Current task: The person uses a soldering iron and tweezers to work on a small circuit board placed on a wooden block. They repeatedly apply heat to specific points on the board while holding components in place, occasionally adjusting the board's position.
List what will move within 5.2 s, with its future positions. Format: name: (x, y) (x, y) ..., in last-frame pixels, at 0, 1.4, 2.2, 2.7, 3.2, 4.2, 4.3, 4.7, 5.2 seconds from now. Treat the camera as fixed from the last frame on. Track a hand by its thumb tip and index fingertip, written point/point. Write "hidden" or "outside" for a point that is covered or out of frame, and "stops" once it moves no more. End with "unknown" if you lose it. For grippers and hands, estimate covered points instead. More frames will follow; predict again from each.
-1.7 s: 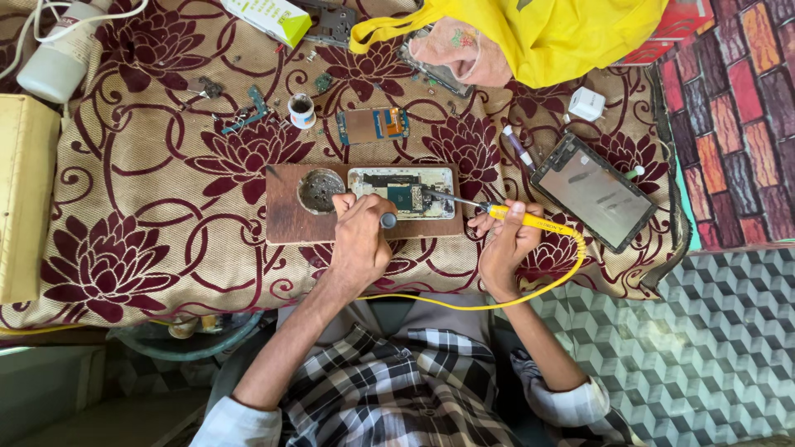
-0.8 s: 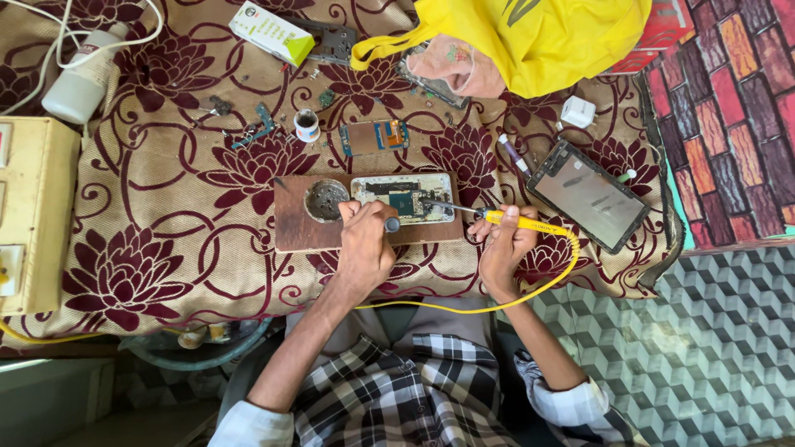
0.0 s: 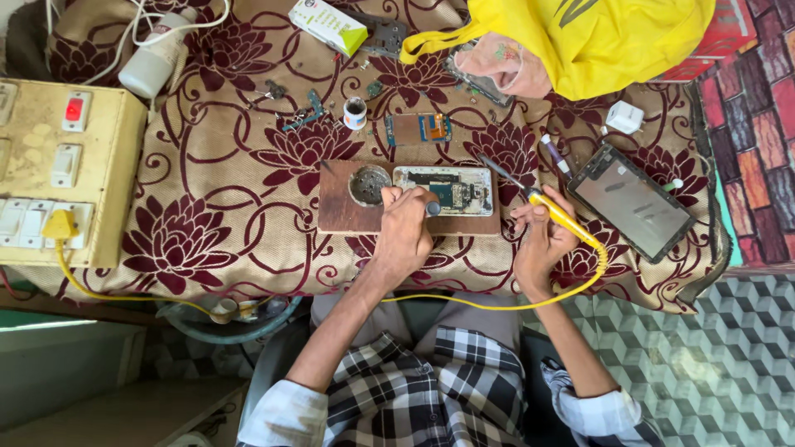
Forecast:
left hand: (419, 221)/(433, 205) (414, 221)/(434, 194) (416, 221)/(433, 204) (418, 218)/(434, 201) (420, 218)/(435, 206) (424, 220)/(440, 204) (423, 221)/(439, 206) (415, 213)/(423, 183) (416, 216)/(432, 189)
right hand: (542, 204)/(548, 190) (556, 213)/(551, 205) (558, 202)/(546, 206) (549, 203)/(540, 206) (549, 205)/(542, 213) (561, 210)/(555, 207) (560, 211)/(554, 207) (557, 209)/(550, 213) (556, 209)/(546, 213)

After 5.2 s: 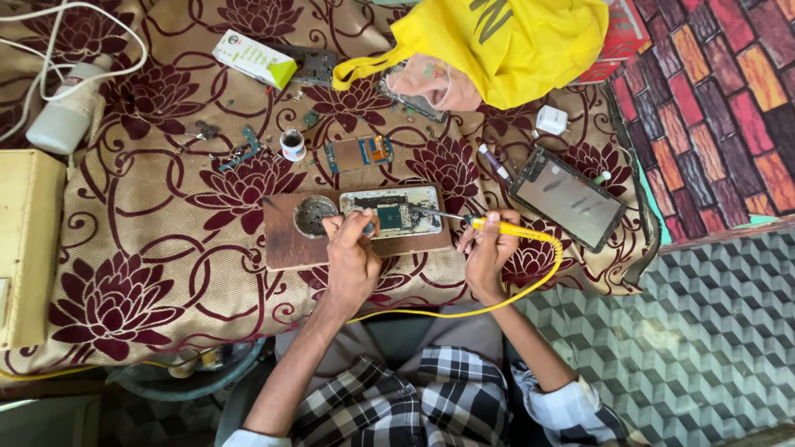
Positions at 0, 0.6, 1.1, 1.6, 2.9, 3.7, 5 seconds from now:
small screwdriver with blue-grey cap: (369, 227) (371, 229) (376, 232) (374, 235) (375, 241) (375, 243) (378, 247)
left hand: (361, 240)/(371, 212) (365, 238)/(373, 215) (366, 245)/(378, 220) (367, 246)/(379, 222) (364, 248)/(377, 225) (365, 250)/(380, 228) (366, 256)/(381, 234)

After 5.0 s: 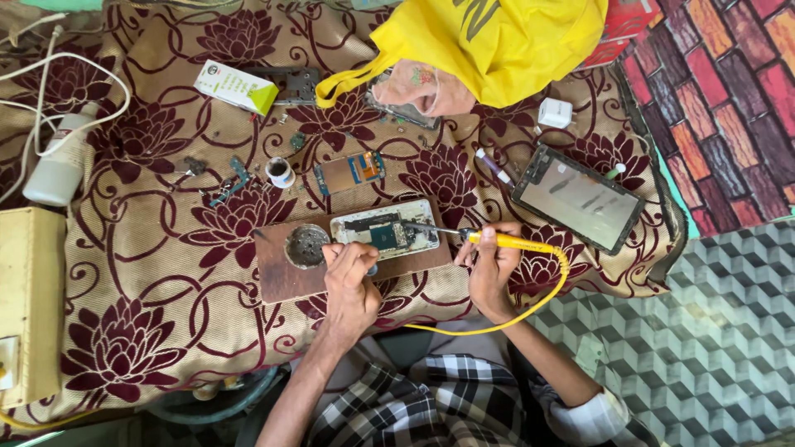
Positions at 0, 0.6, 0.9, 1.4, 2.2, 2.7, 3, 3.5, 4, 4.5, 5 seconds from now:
left hand: (361, 275)/(372, 254) (360, 270)/(373, 252) (361, 272)/(373, 251) (358, 272)/(370, 253) (358, 271)/(360, 245) (358, 272)/(368, 251) (359, 275)/(371, 254) (361, 274)/(375, 257) (357, 275)/(372, 257) (366, 283)/(379, 267) (377, 285)/(401, 263)

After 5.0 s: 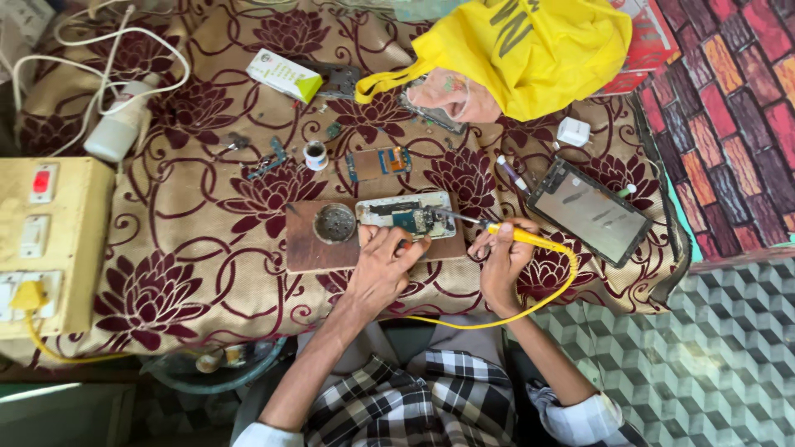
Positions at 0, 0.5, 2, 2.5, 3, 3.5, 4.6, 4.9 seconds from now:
yellow soldering iron: (504, 231) (465, 272) (386, 243) (379, 240) (383, 241) (375, 254) (383, 255) (391, 258)
small screwdriver with blue-grey cap: (402, 247) (272, 277) (262, 236) (259, 233) (263, 235) (258, 237) (257, 244) (261, 239)
left hand: (399, 263)/(425, 241) (289, 264)/(265, 267) (286, 250)/(252, 223) (284, 248)/(253, 222) (288, 251)/(256, 222) (283, 247)/(248, 225) (267, 247)/(235, 231) (273, 241)/(245, 225)
right hand: (508, 223)/(504, 223) (459, 268)/(463, 262) (375, 239)/(382, 239) (367, 239)/(377, 234) (371, 238)/(380, 235) (361, 252)/(373, 243) (361, 249)/(375, 248) (377, 251)/(389, 250)

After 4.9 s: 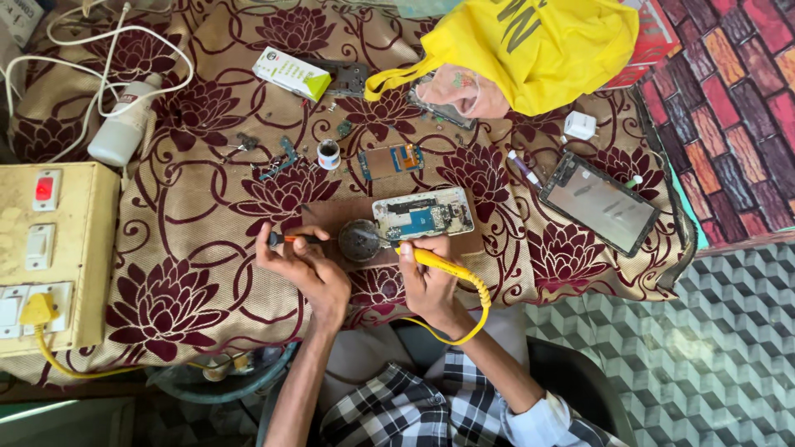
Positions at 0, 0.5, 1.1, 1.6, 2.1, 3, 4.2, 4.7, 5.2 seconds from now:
yellow soldering iron: (416, 255) (410, 256) (531, 222) (533, 227) (533, 221) (532, 227) (521, 232) (529, 227) (519, 229)
small screwdriver with blue-grey cap: (286, 238) (289, 237) (398, 271) (425, 247) (429, 243) (427, 254) (402, 245) (425, 260) (420, 266)
left hand: (297, 240)/(269, 225) (301, 239)/(275, 224) (394, 249)/(420, 239) (417, 251)/(432, 222) (419, 251)/(438, 221) (424, 265)/(441, 237) (407, 240)/(408, 223) (421, 263)/(437, 230) (415, 264)/(435, 238)
right hand: (402, 248)/(414, 246) (399, 249)/(409, 244) (534, 225)/(528, 214) (537, 217)/(519, 216) (541, 219)/(527, 216) (539, 221)/(528, 224) (525, 225)/(516, 227) (534, 222)/(520, 222) (521, 222)/(510, 224)

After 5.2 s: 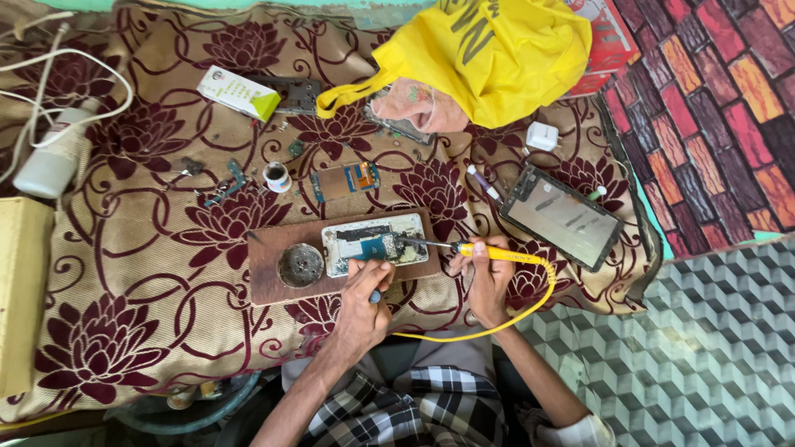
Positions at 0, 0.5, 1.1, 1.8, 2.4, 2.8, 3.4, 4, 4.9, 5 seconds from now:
yellow soldering iron: (478, 251) (459, 234) (454, 189) (474, 232) (473, 286) (474, 262) (473, 270) (475, 278) (490, 260) (491, 249)
left hand: (373, 290)/(389, 265) (378, 295)/(393, 270) (374, 296)/(383, 281) (371, 297)/(380, 279) (375, 295)/(387, 279) (377, 296)/(385, 278) (380, 295)/(388, 282) stops
right hand: (480, 244)/(470, 246) (452, 222)/(461, 237) (443, 179)/(450, 196) (467, 224)/(466, 240) (466, 278)/(466, 274) (472, 254)/(469, 253) (465, 259)/(467, 265) (467, 271)/(467, 271) (493, 250)/(486, 254) (501, 238)/(491, 246)

